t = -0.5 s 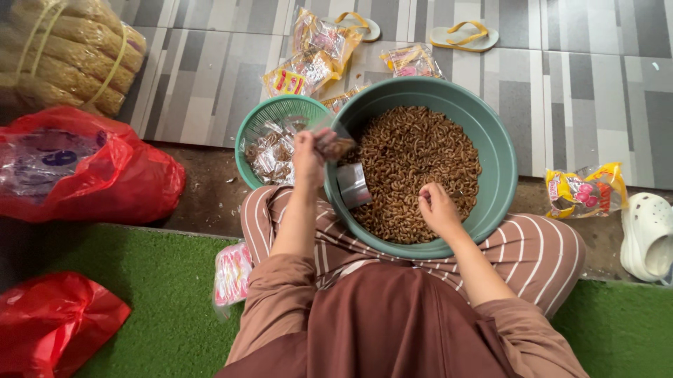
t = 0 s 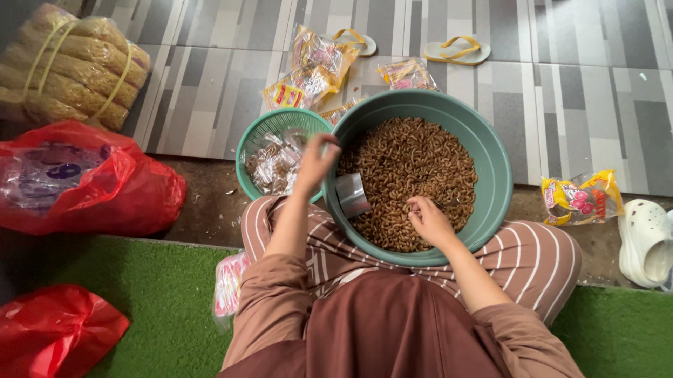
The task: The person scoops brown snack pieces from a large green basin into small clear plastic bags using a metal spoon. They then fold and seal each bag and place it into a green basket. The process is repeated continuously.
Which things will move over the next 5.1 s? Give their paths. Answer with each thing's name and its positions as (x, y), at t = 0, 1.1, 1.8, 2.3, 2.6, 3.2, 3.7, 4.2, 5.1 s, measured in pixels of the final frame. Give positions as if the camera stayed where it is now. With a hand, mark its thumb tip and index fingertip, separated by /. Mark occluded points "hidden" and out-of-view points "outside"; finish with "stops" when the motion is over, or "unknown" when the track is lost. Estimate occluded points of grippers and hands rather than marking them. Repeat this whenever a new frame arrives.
small clear plastic bag: (352, 194) (394, 193) (412, 203) (411, 208) (413, 207) (416, 194) (409, 201) (391, 195) (389, 196)
metal spoon: (452, 202) (452, 202) (452, 202) (452, 202) (452, 202) hidden hidden (452, 200) (436, 208)
left hand: (335, 148)/(332, 141) (394, 190)/(393, 186) (412, 200)/(404, 197) (409, 207)/(410, 209) (409, 208)/(408, 206) (414, 218)/(413, 204) (406, 211)/(407, 197) (401, 201)/(395, 189) (397, 201)/(390, 183)
right hand: (410, 214)/(410, 202) (410, 212)/(414, 196) (416, 206)/(415, 208) (412, 210)/(413, 212) (421, 205)/(422, 205) (422, 208)/(418, 194) (417, 206)/(411, 200) (444, 201)/(455, 194) (450, 196)/(442, 201)

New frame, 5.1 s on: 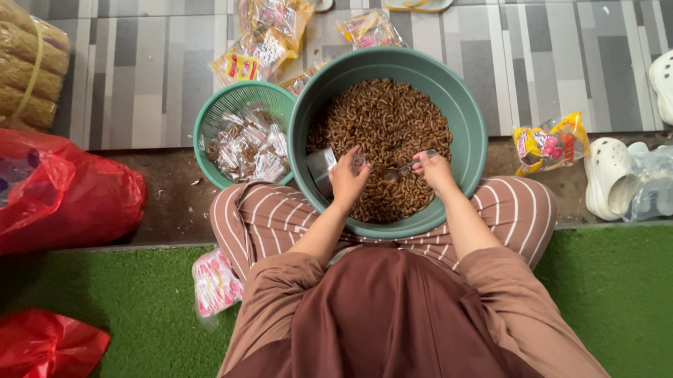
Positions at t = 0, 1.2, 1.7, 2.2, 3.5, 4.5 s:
small clear plastic bag: (357, 163) (374, 172) (372, 173) (372, 172) (355, 173) (386, 142)
metal spoon: (408, 166) (422, 152) (413, 156) (414, 156) (424, 159) hidden
left hand: (368, 166)/(357, 148) (379, 181)/(372, 158) (379, 182)/(375, 158) (380, 182)/(375, 158) (346, 159)/(353, 123) (378, 145)/(367, 122)
right hand: (421, 152)/(413, 158) (452, 140)/(440, 145) (436, 143)/(425, 148) (439, 143)/(427, 148) (435, 156)/(433, 154) (390, 159)/(383, 154)

